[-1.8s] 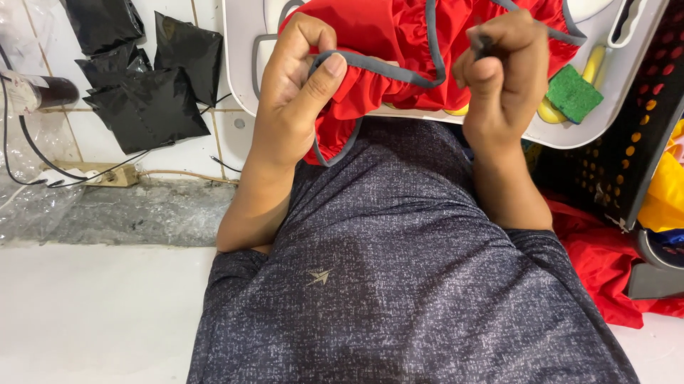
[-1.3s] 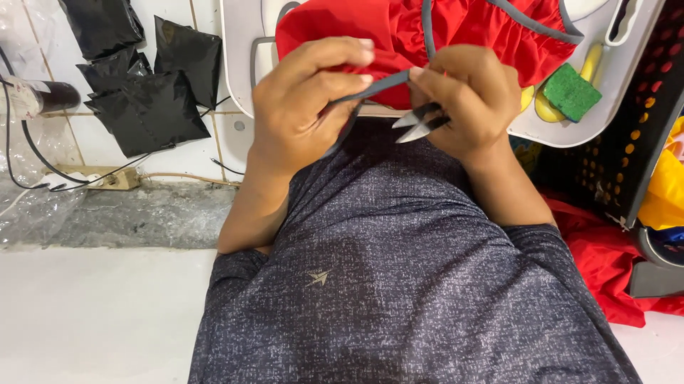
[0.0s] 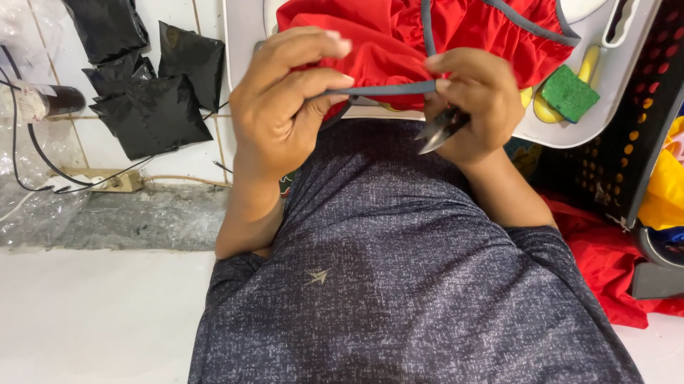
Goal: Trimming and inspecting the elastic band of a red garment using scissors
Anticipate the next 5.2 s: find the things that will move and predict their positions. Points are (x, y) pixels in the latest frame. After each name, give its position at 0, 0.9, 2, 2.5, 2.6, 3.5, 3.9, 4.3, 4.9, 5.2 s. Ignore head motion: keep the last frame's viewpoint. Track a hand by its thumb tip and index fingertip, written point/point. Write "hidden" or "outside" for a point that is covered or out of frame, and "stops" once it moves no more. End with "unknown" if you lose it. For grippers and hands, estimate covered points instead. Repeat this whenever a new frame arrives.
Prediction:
red garment with gray elastic trim: (401, 45) (392, 49) (371, 55) (376, 61) (376, 60) (376, 64) (378, 64) (378, 57) stops
black thread snips: (445, 127) (466, 92) (422, 149) (436, 116) (452, 93) (475, 70) (530, 54) (430, 110) (442, 121) (462, 123)
left hand: (357, 88)/(354, 83) (339, 79)/(340, 82) (237, 89)/(242, 120) (322, 81)/(303, 61) (316, 72)/(313, 59) (277, 77)/(284, 81) (321, 70)/(319, 74) (363, 93)/(360, 87) (332, 73)/(325, 84) (313, 70)/(292, 95)
right hand: (424, 75)/(447, 88) (414, 75)/(425, 62) (418, 89)/(438, 106) (420, 64)/(423, 63) (412, 68)/(419, 64) (434, 64)/(439, 60) (506, 35)/(485, 25) (376, 98)/(396, 70) (424, 65)/(442, 85) (454, 65)/(461, 82)

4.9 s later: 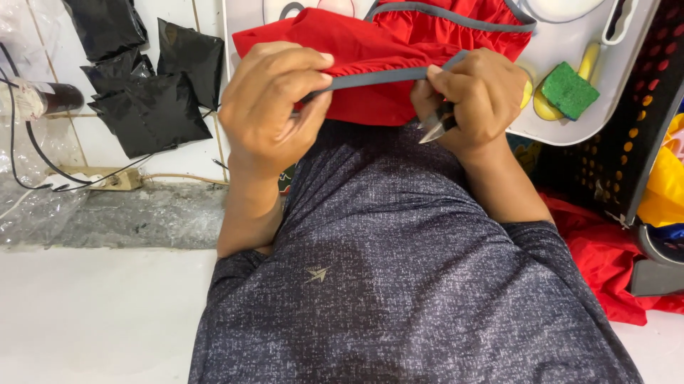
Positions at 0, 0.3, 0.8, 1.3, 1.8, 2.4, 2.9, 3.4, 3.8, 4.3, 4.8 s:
red garment with gray elastic trim: (385, 53) (382, 51) (381, 52) (386, 52) (387, 47) (382, 49) (392, 50) (387, 51) (386, 42) (397, 37) (399, 53)
black thread snips: (442, 121) (463, 123) (474, 122) (460, 98) (437, 123) (463, 108) (457, 109) (465, 107) (466, 102) (496, 89) (494, 89)
left hand: (333, 72)/(326, 83) (314, 69)/(292, 93) (309, 67)/(297, 94) (333, 60)/(322, 83) (370, 74)/(360, 92) (451, 287)/(437, 308) outside/(369, 370) (398, 357)/(377, 348) (443, 303)/(426, 295) (445, 152)/(415, 142) (370, 41)/(369, 28)
right hand: (425, 65)/(443, 84) (455, 64)/(462, 82) (459, 66)/(468, 80) (431, 85)/(436, 71) (405, 71)/(413, 66) (437, 60)/(443, 60) (430, 71)/(439, 61) (438, 66)/(443, 59) (446, 60)/(443, 54) (462, 51)/(472, 37) (452, 49)/(458, 50)

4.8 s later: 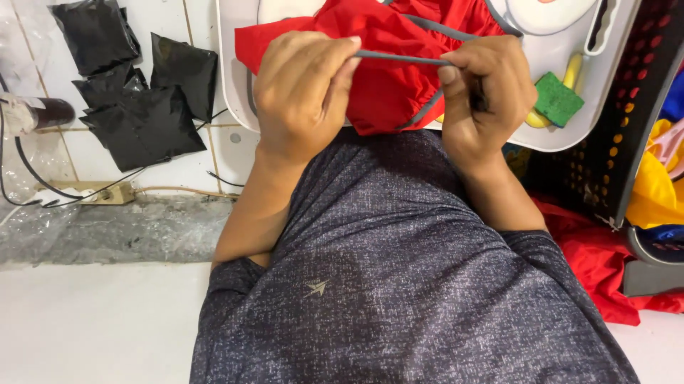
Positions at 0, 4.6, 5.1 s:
red garment with gray elastic trim: (387, 66) (484, 47) (477, 38)
black thread snips: (480, 98) (532, 71) (543, 58)
right hand: (437, 60)/(444, 61) (526, 30)/(543, 11) (526, 22)/outside

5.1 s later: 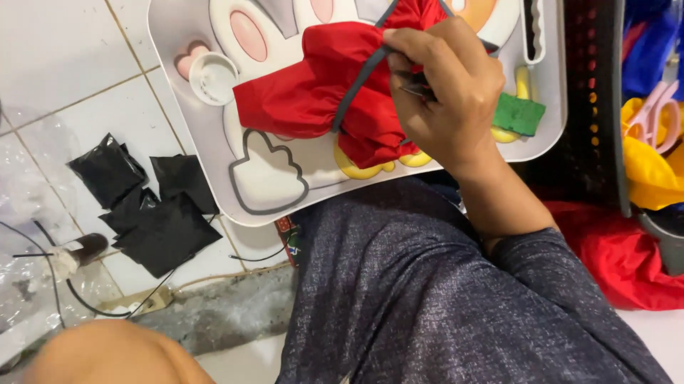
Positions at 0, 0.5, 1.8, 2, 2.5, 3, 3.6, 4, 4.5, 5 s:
red garment with gray elastic trim: (351, 87) (338, 99) (326, 128) (328, 127) (326, 137) (324, 134) (333, 132) (333, 109) (337, 105) (375, 99)
black thread snips: (421, 85) (412, 120) (464, 75) (450, 81) (435, 98) (460, 73) (404, 125) (430, 135) (448, 136) (481, 68)
right hand: (394, 56)/(389, 35) (383, 89)/(382, 78) (427, 66)/(424, 66) (416, 76)/(406, 63) (383, 95)/(383, 93) (417, 75)/(417, 78) (362, 109)/(371, 84) (412, 79)/(403, 91) (431, 81)/(425, 89) (434, 46)/(443, 39)

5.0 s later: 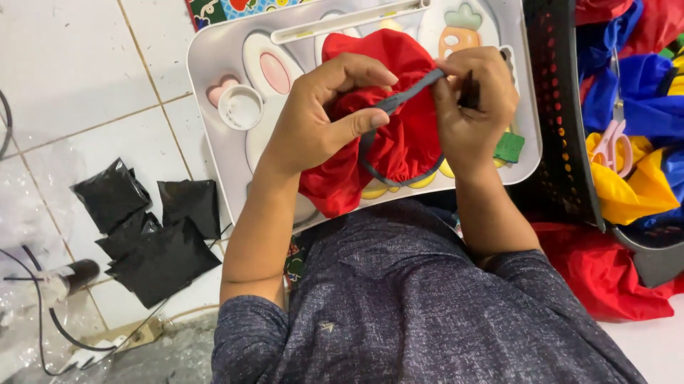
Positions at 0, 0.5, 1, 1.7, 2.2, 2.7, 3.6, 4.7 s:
red garment with gray elastic trim: (387, 112) (397, 102) (385, 114) (386, 120) (387, 119) stops
black thread snips: (469, 94) (459, 100) (428, 96) (430, 102) (433, 100) (438, 102) (435, 102) (454, 105)
left hand: (387, 126)/(387, 82) (411, 90)/(406, 52) (413, 102)/(403, 77) (410, 103)/(401, 95) (411, 97)/(404, 90) (415, 99)/(403, 91) (420, 99)/(410, 91) (420, 102)/(415, 84)
right hand: (432, 77)/(440, 70) (435, 105)/(470, 73) (419, 108)/(444, 78) (423, 109)/(444, 84) (423, 108)/(447, 81) (427, 110)/(453, 81) (428, 112)/(444, 77) (445, 114)/(459, 80)

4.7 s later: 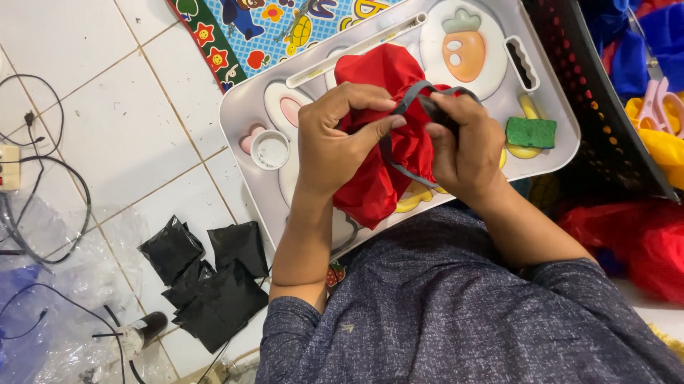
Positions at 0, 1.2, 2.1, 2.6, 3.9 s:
red garment with gray elastic trim: (383, 141) (383, 148) (376, 155) (374, 157) (390, 169)
black thread snips: (438, 113) (482, 114) (475, 101) (475, 103) (443, 116)
left hand: (404, 119)/(393, 105) (371, 121)/(367, 125) (349, 103)/(353, 106) (347, 100)/(341, 118) (399, 117)/(399, 119)
right hand: (431, 124)/(437, 90) (443, 104)/(445, 104) (441, 105)/(433, 118) (439, 108)/(430, 120) (435, 129)/(433, 93)

